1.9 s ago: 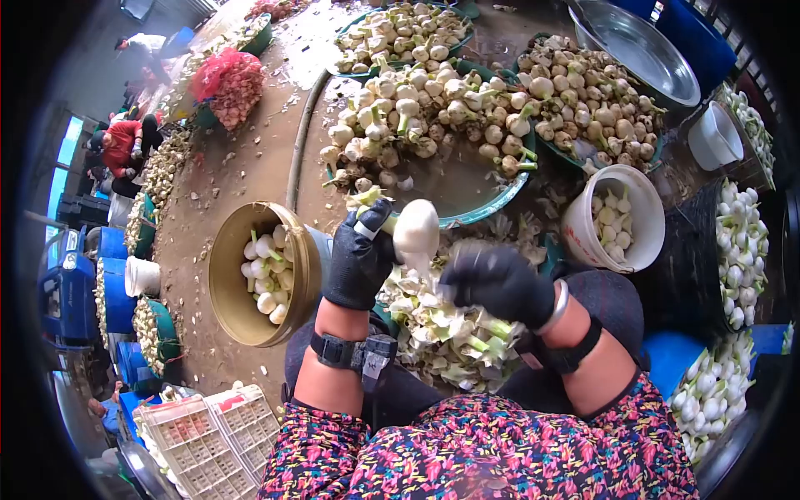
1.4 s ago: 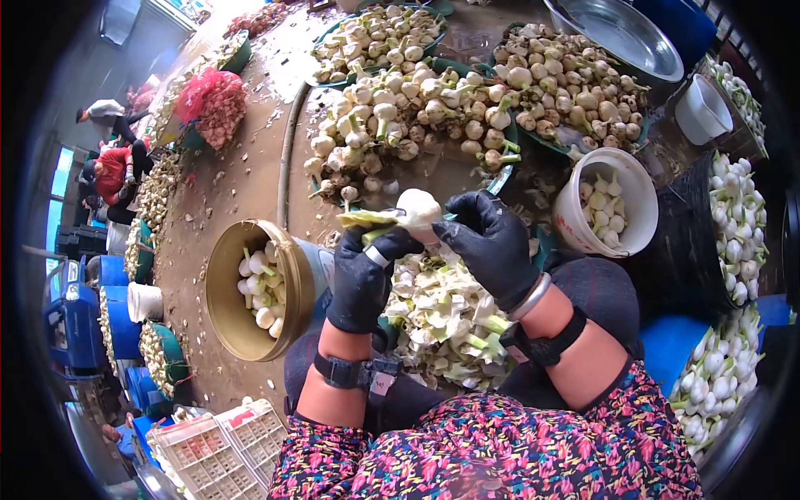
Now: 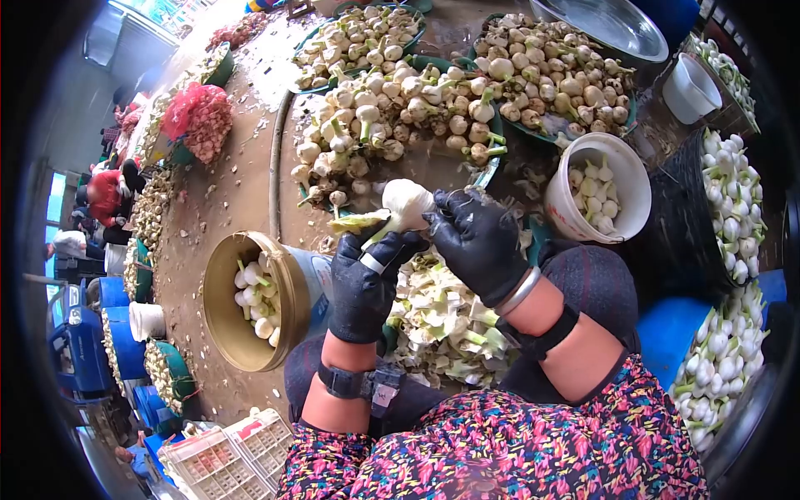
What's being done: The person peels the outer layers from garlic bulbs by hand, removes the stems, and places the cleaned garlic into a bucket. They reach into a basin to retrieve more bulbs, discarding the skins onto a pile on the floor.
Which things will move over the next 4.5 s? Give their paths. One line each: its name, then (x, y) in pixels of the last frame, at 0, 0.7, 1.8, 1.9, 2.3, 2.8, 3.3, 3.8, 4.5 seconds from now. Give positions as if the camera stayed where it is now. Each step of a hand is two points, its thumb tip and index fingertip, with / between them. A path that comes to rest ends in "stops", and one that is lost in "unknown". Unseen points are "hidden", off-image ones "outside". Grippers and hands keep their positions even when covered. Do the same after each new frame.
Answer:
left hand: (392, 241)/(390, 217) (360, 234)/(371, 217) (331, 132)/(313, 121) (316, 120)/(306, 119) (328, 121)/(329, 123) (388, 142)/(377, 131) (346, 74)/(327, 78) (408, 105)/(399, 97) (399, 68)/(386, 58)
right hand: (436, 218)/(439, 202) (469, 206)/(469, 207) (536, 138)/(530, 128) (537, 131)/(535, 122) (517, 86)/(517, 95) (490, 107)/(488, 104) (536, 80)/(533, 89) (535, 80)/(529, 93) (545, 77)/(536, 90)

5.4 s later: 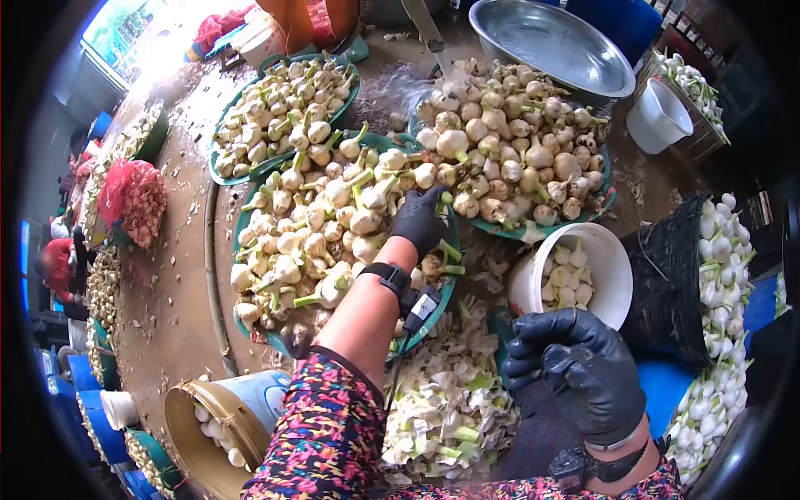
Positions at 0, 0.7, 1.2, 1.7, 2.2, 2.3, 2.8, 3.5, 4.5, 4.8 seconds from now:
garlic bulb with green stem: hidden (428, 439) (371, 482) (380, 450) (382, 457) (386, 459) (389, 484) (378, 484) (346, 466) (351, 470)
left hand: (439, 221)/(439, 192) (379, 442)/(404, 413) outside/(342, 476) (335, 457)/(339, 450) (342, 464)/(346, 447) (343, 462)/(344, 443) (357, 471)/(358, 459) (345, 497)/(339, 459) (306, 468)/(314, 438) (309, 467)/(324, 445)
right hand: (549, 354)/(528, 327) (432, 481)/(433, 397) outside/(367, 441) (385, 487)/(372, 428) (384, 480)/(371, 434) (400, 457)/(375, 431) (396, 471)/(371, 482) (383, 469)/(361, 451) (387, 476)/(381, 455) (382, 482)/(383, 478)

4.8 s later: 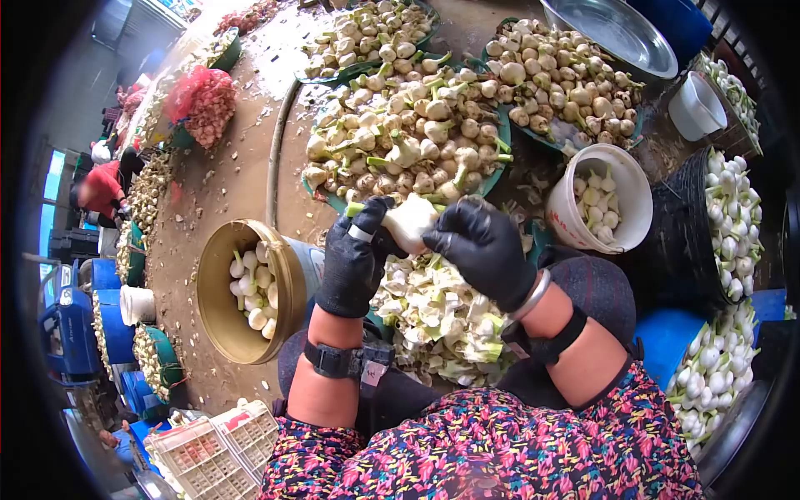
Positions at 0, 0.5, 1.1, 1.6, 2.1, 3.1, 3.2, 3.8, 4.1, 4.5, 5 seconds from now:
garlic bulb with green stem: (411, 222) (420, 205) (356, 192) hidden hidden hidden hidden hidden hidden hidden hidden
garlic bulb with green stem: hidden hidden hidden hidden (430, 186) (416, 224) (419, 226) (435, 208) (440, 223) (445, 216) (429, 240)
left hand: (376, 208)/(391, 203) (398, 224)/(395, 203) (318, 209)/(322, 184) (395, 213)/(389, 191) (400, 182)/(409, 175) (395, 229)/(405, 205) (398, 237)/(408, 214) (403, 239)/(414, 222) (400, 240)/(409, 225) (369, 225)/(379, 216) (394, 235)/(398, 215)
right hand: (436, 241)/(438, 233) (444, 212)/(445, 215) (464, 231)/(463, 235) (457, 247)/(462, 244) (440, 228)/(451, 173) (410, 257)/(414, 188) (420, 235)/(413, 193) (429, 228)/(434, 179) (469, 190)/(428, 201) (467, 210)/(436, 211) (450, 195)/(454, 166)

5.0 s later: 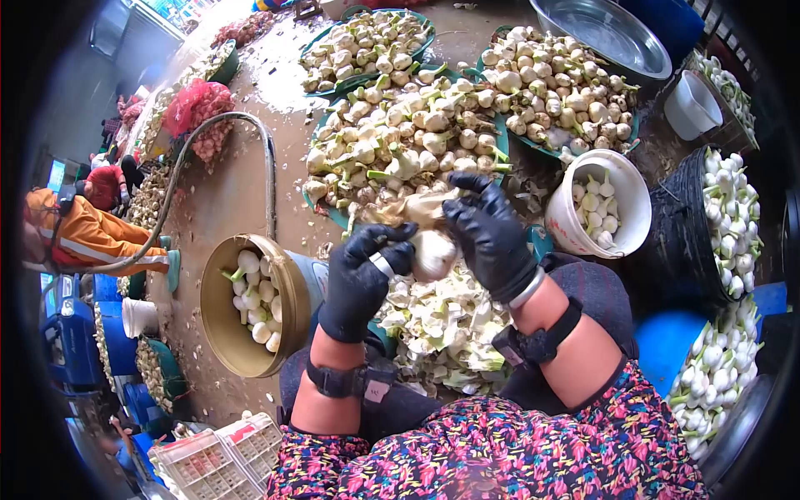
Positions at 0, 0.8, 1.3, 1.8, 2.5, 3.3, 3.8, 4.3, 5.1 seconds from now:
garlic bulb with green stem: (431, 254) (242, 245) hidden hidden hidden hidden hidden hidden hidden
garlic bulb with green stem: hidden hidden hidden (403, 219) (421, 243) (427, 287) (428, 262) (414, 238) (401, 236)
left hand: (396, 249)/(400, 230) (225, 256)/(224, 241) (436, 228)/(448, 215) (385, 216)/(385, 208) (396, 245)/(397, 228) (403, 257)/(409, 239) (393, 254)/(401, 231) (388, 245)/(389, 220) (376, 234)/(376, 218)
right hand: (451, 210)/(453, 180) (460, 319)/(453, 311) (456, 294)/(452, 284) (439, 279)/(436, 243) (420, 249)/(417, 219) (428, 245)/(411, 273) (438, 228)/(424, 226) (435, 251)/(431, 223) (442, 283)/(441, 276)

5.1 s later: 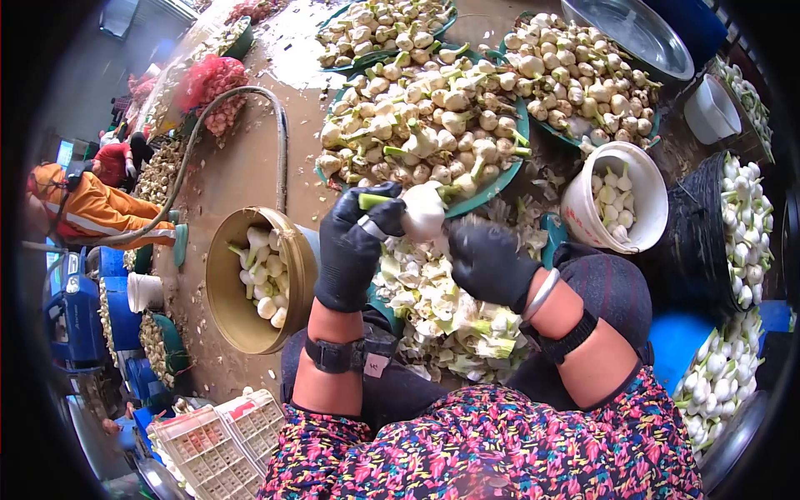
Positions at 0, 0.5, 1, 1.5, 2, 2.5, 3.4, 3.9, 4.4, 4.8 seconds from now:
garlic bulb with green stem: (420, 211) (430, 203) (438, 192) (453, 195) (452, 216) hidden hidden hidden hidden hidden
garlic bulb with green stem: hidden hidden hidden hidden hidden hidden (446, 206) (449, 216) (451, 227) (450, 213)
left hand: (394, 208)/(395, 191) (396, 206)/(400, 191) (398, 203)/(418, 192) (440, 225)/(449, 206) (422, 239)/(426, 213) (364, 217)/(369, 202) (419, 220)/(432, 207) (416, 234)/(430, 217) (423, 228)/(430, 213) (414, 224)/(425, 211)
right hand: (459, 264)/(458, 256) (449, 217)/(457, 210) (466, 211)/(461, 193) (470, 217)/(474, 201) (530, 158)/(526, 164) (479, 244)/(474, 236) (441, 233)/(454, 178) (446, 237)/(449, 190) (467, 200)/(442, 207) (454, 218)/(447, 192)

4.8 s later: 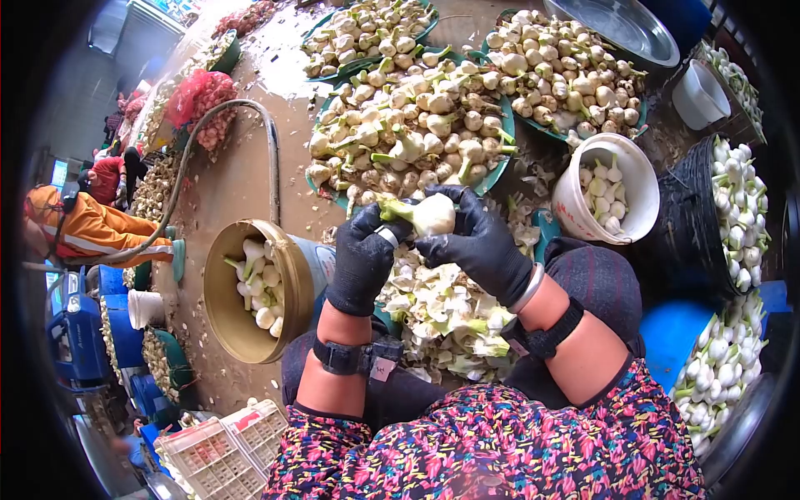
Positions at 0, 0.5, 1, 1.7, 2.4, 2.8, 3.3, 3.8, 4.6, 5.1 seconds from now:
garlic bulb with green stem: (432, 215) (447, 204) (423, 232) (433, 227) (263, 210) hidden hidden hidden hidden hidden
garlic bulb with green stem: hidden hidden hidden hidden hidden hidden hidden (419, 225) (427, 233) (426, 242)
left hand: (398, 228)/(408, 215) (389, 220)/(399, 195) (397, 233)/(401, 218) (411, 239)/(409, 211) (243, 232)/(241, 217) (417, 223)/(425, 210) (401, 205)/(408, 198) (395, 237)/(397, 219) (399, 239)/(403, 220) (395, 246)/(401, 210)
right hand: (435, 220)/(429, 195) (442, 221)/(438, 191) (438, 212)/(431, 208) (434, 238)/(431, 213) (474, 280)/(474, 274) (449, 280)/(452, 270) (455, 251)/(452, 214) (411, 255)/(419, 190) (432, 217)/(422, 207) (429, 220)/(416, 229)

